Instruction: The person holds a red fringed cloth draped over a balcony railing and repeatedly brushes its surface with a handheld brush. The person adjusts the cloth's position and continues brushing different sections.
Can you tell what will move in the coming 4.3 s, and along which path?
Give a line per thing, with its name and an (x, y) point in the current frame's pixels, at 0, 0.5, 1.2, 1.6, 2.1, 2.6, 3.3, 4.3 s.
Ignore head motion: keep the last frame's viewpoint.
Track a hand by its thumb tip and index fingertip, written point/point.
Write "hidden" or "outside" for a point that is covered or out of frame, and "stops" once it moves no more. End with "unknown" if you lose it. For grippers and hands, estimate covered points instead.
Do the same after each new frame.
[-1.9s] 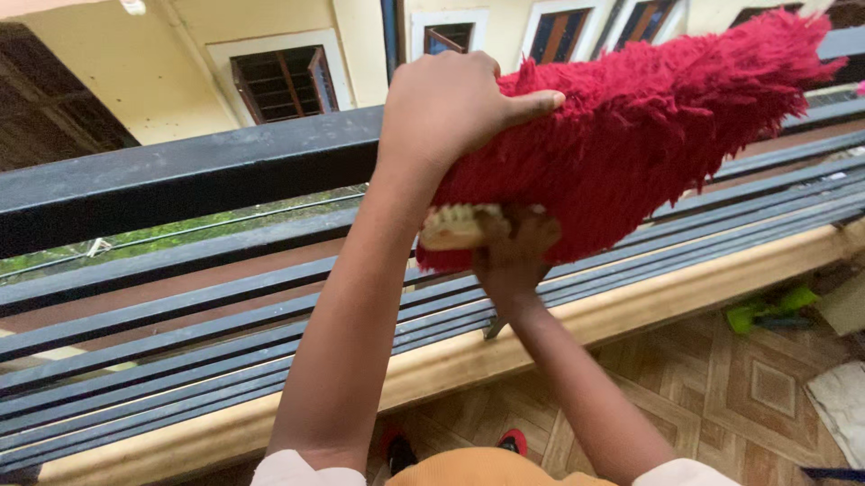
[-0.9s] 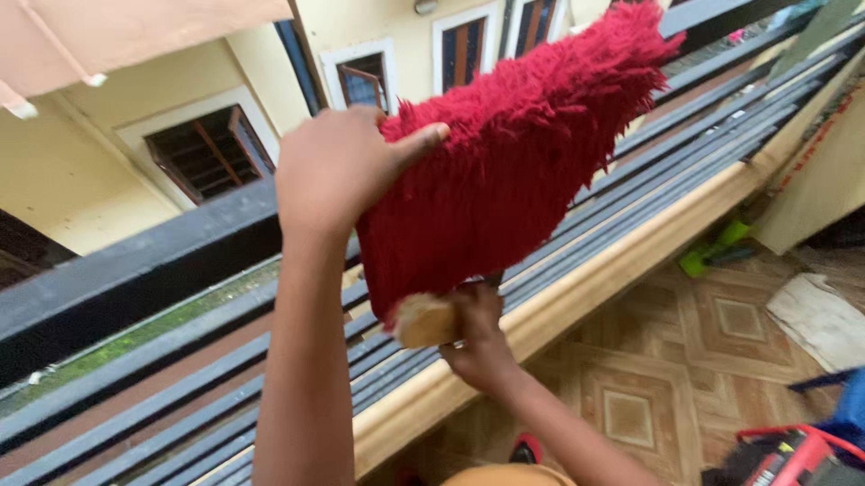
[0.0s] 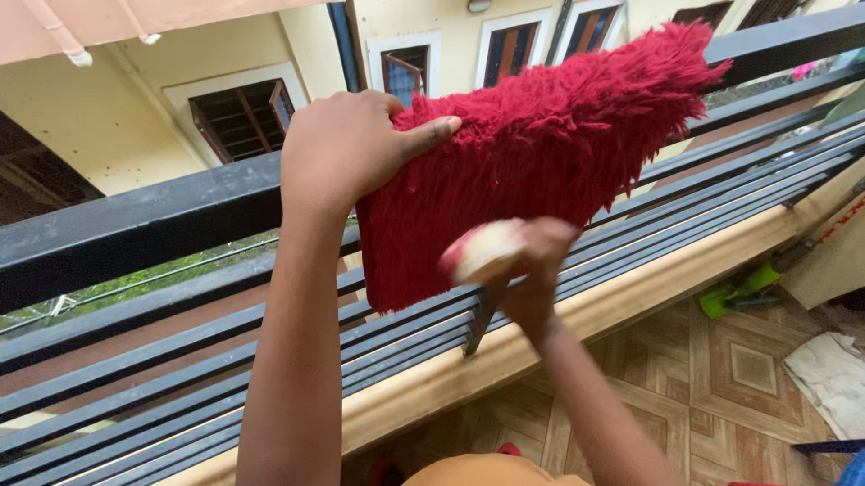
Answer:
red shaggy cloth: (514, 162) (505, 169) (515, 170) (549, 120) (529, 163) (522, 162) (508, 172) (454, 184)
wooden scrub brush: (500, 250) (453, 330) (489, 308) (513, 167) (517, 392) (437, 216) (408, 274) (509, 399)
left hand: (460, 127)/(387, 150) (448, 127)/(386, 131) (445, 134)/(381, 128) (450, 127)/(387, 150) (468, 122)/(392, 150) (448, 150)/(381, 133) (456, 157)/(397, 136) (400, 169)/(362, 137)
right hand: (484, 260)/(517, 232) (470, 321)/(451, 304) (501, 315)/(493, 289) (524, 190)/(531, 152) (527, 414)/(540, 366) (414, 250)/(469, 197) (404, 296)/(425, 261) (543, 438)/(528, 383)

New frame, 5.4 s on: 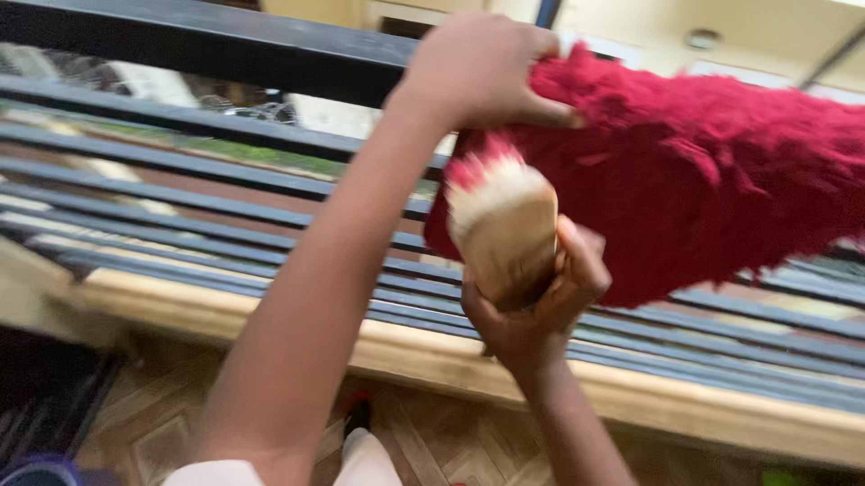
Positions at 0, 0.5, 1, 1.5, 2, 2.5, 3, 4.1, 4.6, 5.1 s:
red shaggy cloth: (655, 182) (625, 186) (683, 151) (681, 155) (604, 155) (518, 166) (487, 139) (632, 139) (589, 157) (592, 157)
wooden scrub brush: (507, 236) (555, 227) (571, 157) (554, 176) (456, 298) outside outside (470, 175) (436, 312) (577, 251)
left hand: (567, 112)/(536, 55) (587, 148)/(528, 110) (590, 110)/(528, 79) (608, 83)/(548, 39) (551, 92)/(499, 51) (483, 106)/(442, 69) (479, 77)/(429, 39) (553, 90)/(493, 58) (539, 76)/outside (718, 136)/(670, 73)
right hand: (469, 268)/(561, 228) (550, 237)/(594, 213) (591, 179)/(605, 142) (567, 198)/(567, 165) (480, 314)/(474, 282) outside (463, 475)/outside (474, 205)/(487, 164) (464, 321)/(444, 287) (578, 276)/(599, 243)

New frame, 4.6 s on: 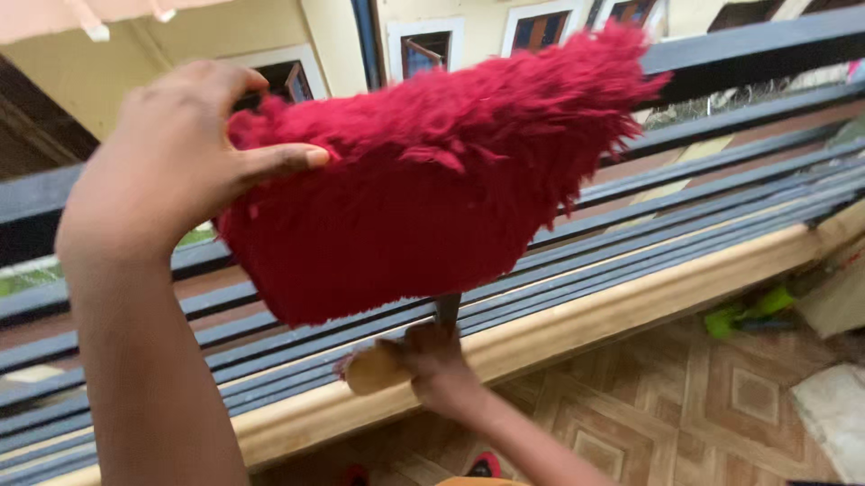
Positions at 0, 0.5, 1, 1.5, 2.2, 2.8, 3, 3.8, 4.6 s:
red shaggy cloth: (419, 189) (425, 181) (424, 199) (434, 209) (353, 217) (365, 223) (358, 239) (351, 230) (360, 223)
wooden scrub brush: (385, 364) (468, 250) (539, 226) (491, 253) (590, 173) (491, 295) (467, 256) (458, 247) (477, 274)
left hand: (330, 153)/(259, 85) (508, 120)/(447, 78) (500, 133)/(450, 94) (535, 139)/(482, 115) (468, 154)/(428, 111) (473, 152)/(408, 145) (477, 154)/(407, 141) (463, 146)/(398, 133) (468, 142)/(416, 121)
right hand: (414, 355)/(379, 340) (481, 268)/(479, 236) (539, 249)/(583, 212) (493, 257)/(509, 231) (513, 202)/(640, 174) (469, 285)/(545, 283) (436, 249)/(522, 234) (429, 244)/(507, 230) (454, 281)/(504, 252)

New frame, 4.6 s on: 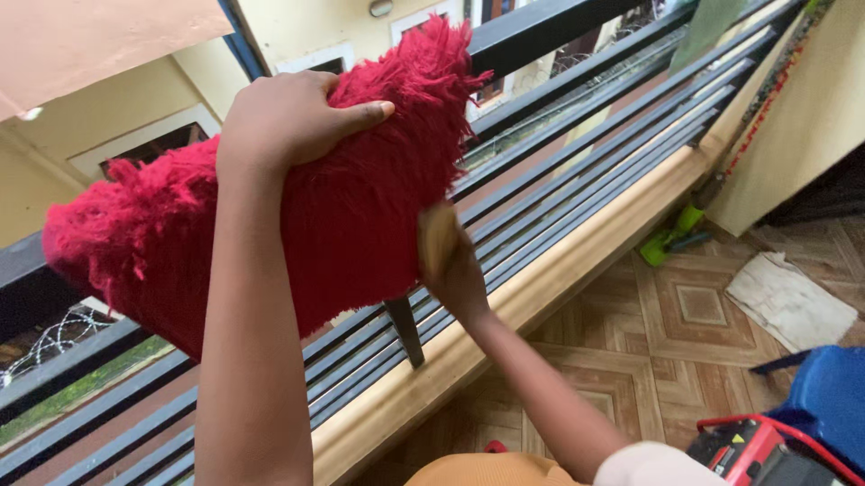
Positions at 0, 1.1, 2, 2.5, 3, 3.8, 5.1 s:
red shaggy cloth: (318, 216) (368, 199) (377, 197) (381, 185) (385, 175) (381, 180) (293, 217)
wooden scrub brush: (438, 243) (482, 264) (486, 207) (448, 294) (464, 128) (465, 165) (359, 188)
left hand: (389, 113)/(339, 113) (441, 97)/(380, 98) (450, 94)/(395, 100) (454, 89)/(403, 104) (459, 74)/(400, 83) (456, 85)/(393, 93) (287, 147)/(259, 158)
right hand: (419, 258)/(454, 214) (484, 280)/(494, 235) (477, 226)/(514, 176) (464, 314)/(452, 271) (478, 129)/(474, 94) (466, 181)/(479, 151) (376, 220)/(358, 173)

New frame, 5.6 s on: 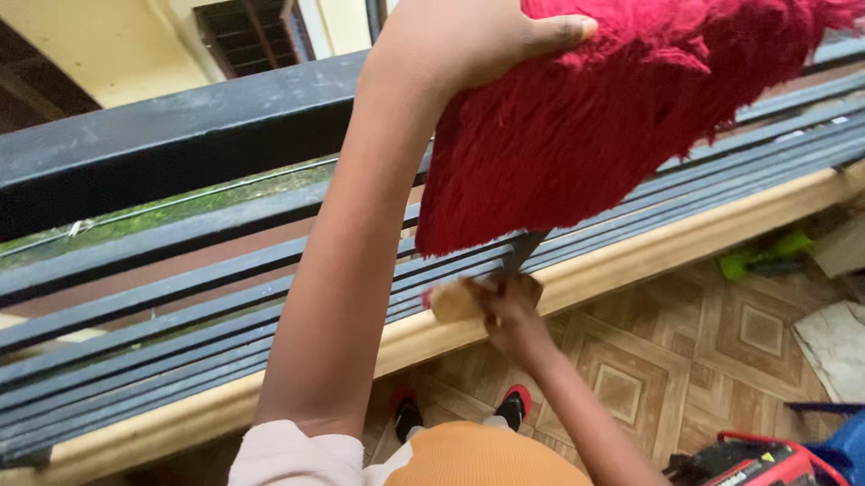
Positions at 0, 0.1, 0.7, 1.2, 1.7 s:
red shaggy cloth: (588, 108) (578, 120) (550, 130) (542, 137) (578, 122)
wooden scrub brush: (466, 298) (488, 242) (474, 203) (433, 340) (489, 183)
left hand: (592, 37)/(529, 28) (591, 69)/(530, 35) (565, 63)/(520, 53) (553, 70)/(507, 51) (550, 82)/(507, 22)
right hand: (487, 311)/(466, 284) (503, 244)/(500, 221) (480, 227)/(484, 184) (452, 352)/(438, 315) (456, 217)/(528, 174)

